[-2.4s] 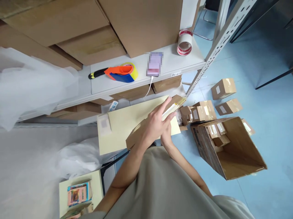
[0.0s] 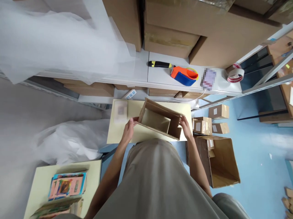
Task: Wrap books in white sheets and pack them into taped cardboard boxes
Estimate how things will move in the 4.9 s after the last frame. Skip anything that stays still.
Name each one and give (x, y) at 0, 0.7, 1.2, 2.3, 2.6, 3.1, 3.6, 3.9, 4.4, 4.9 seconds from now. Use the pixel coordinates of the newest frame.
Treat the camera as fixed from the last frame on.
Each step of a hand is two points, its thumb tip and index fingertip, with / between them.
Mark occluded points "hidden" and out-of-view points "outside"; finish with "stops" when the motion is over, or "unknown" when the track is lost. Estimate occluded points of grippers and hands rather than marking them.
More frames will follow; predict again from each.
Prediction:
orange and blue tape dispenser: (185, 76) (185, 76) (185, 76) (185, 76) (185, 76) (185, 76) (185, 76) (185, 76) (184, 74) (170, 97)
left hand: (132, 117)/(140, 118) (147, 115)/(145, 113) (149, 120)/(145, 114) (149, 123)/(147, 113) (148, 121)/(146, 117) (150, 119)/(147, 116) (148, 119)/(146, 117) (151, 112)/(150, 110) (177, 84)/(178, 83) (163, 110)/(161, 106)
right hand: (179, 120)/(179, 114) (184, 120)/(178, 116) (183, 116)/(178, 113) (179, 126)/(181, 111) (178, 120)/(178, 115) (178, 120)/(177, 115) (179, 120)/(177, 116) (181, 113)/(181, 107) (178, 78)/(183, 72) (168, 104)/(167, 100)

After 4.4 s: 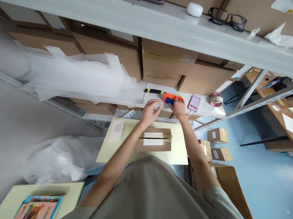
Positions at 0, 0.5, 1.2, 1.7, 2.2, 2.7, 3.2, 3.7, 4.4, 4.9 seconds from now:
orange and blue tape dispenser: (173, 99) (158, 116) (139, 135) (137, 142) (132, 142) (142, 144) (132, 139) (129, 139) (131, 144) (135, 147)
left hand: (162, 106)/(163, 105) (150, 126)/(149, 123) (121, 132)/(125, 127) (119, 130)/(124, 133) (119, 134)/(124, 137) (122, 135)/(127, 139) (128, 136)/(132, 139) (136, 137)/(137, 140) (136, 143)/(136, 139) (138, 146)/(138, 139)
right hand: (168, 102)/(172, 97) (154, 122)/(156, 119) (133, 142)/(141, 137) (133, 149)/(140, 144) (126, 146)/(138, 144) (134, 147)/(147, 147) (123, 139)/(138, 142) (120, 141)/(135, 144) (122, 146)/(138, 148) (125, 148)/(142, 151)

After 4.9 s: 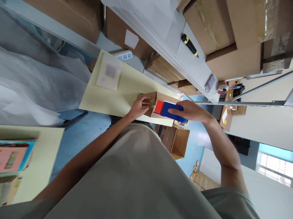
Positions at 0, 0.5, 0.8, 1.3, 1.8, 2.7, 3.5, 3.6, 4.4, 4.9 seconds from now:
small cardboard box: (158, 105) (159, 107) (162, 107) (167, 109) (172, 108) (166, 104) (163, 101) (163, 101) (164, 98) (153, 96)
orange and blue tape dispenser: (171, 111) (172, 114) (175, 114) (174, 111) (175, 111) (198, 114) (189, 112) (186, 110) (176, 106) (169, 104)
left hand: (151, 106)/(151, 99) (154, 110)/(160, 103) (154, 110)/(157, 102) (155, 111)/(157, 103) (160, 104)/(154, 102) (150, 95)/(147, 94) (148, 91)/(145, 90) (148, 91)/(145, 90) (149, 88)/(147, 87) (138, 83)/(136, 83)
right hand: (166, 110)/(178, 116) (167, 113)/(179, 118) (171, 114)/(181, 118) (171, 111)/(178, 113) (173, 111)/(177, 114) (199, 113)/(200, 117) (191, 111)/(190, 114) (187, 110)/(187, 113) (178, 107)/(178, 108) (170, 104)/(170, 105)

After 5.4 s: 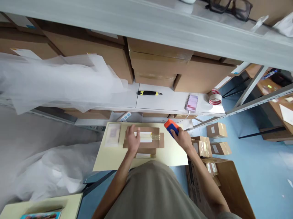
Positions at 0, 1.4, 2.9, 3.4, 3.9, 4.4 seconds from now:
small cardboard box: (145, 139) (144, 141) (148, 145) (148, 142) stops
orange and blue tape dispenser: (172, 128) (170, 102) stops
left hand: (138, 128)/(136, 124) (130, 137)/(128, 142) (130, 147)/(129, 140) (129, 156)/(124, 148) (141, 146)/(140, 142) (134, 151)/(135, 155)
right hand: (173, 130)/(177, 131) (156, 136)/(158, 144) (163, 143)/(163, 142) (165, 151)/(164, 150) (163, 145)/(159, 141) (163, 136)/(159, 132)

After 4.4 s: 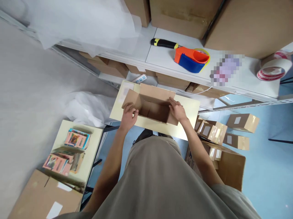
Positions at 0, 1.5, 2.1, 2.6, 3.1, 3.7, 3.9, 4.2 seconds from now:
book wrapped in white sheet: (126, 92) (126, 92) (126, 92) (123, 91) (105, 82) (154, 100) (157, 106) (156, 110)
left hand: (137, 111)/(137, 114) (123, 101)/(123, 96) (121, 96)/(121, 94) (121, 94)/(117, 95) (101, 87)/(101, 89) (147, 101)/(151, 100) (150, 105)/(153, 105) (149, 107)/(154, 107)
right hand: (170, 106)/(167, 100) (146, 96)/(148, 92) (120, 106)/(125, 100) (118, 106)/(124, 99) (107, 100)/(121, 90) (166, 107)/(174, 103) (173, 111)/(177, 107) (177, 112)/(180, 109)

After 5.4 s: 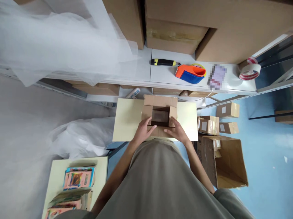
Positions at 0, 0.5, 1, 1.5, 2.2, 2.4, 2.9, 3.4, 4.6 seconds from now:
small cardboard box: (160, 116) (160, 115) (160, 113) (160, 115) (159, 117) (160, 117) (160, 117) (158, 119) (164, 123)
left hand: (155, 125)/(152, 117) (156, 135)/(154, 121) (148, 114)/(142, 102) (151, 110)/(142, 95) (146, 115)/(146, 114) (146, 115)/(146, 113) (145, 115)/(145, 113) (145, 117)/(145, 116) (174, 87)/(178, 86)
right hand: (164, 130)/(169, 117) (166, 137)/(166, 123) (173, 115)/(178, 108) (175, 108)/(181, 101) (175, 116)/(175, 114) (174, 117)/(174, 113) (174, 117)/(175, 113) (172, 119)/(172, 115) (186, 77)/(190, 72)

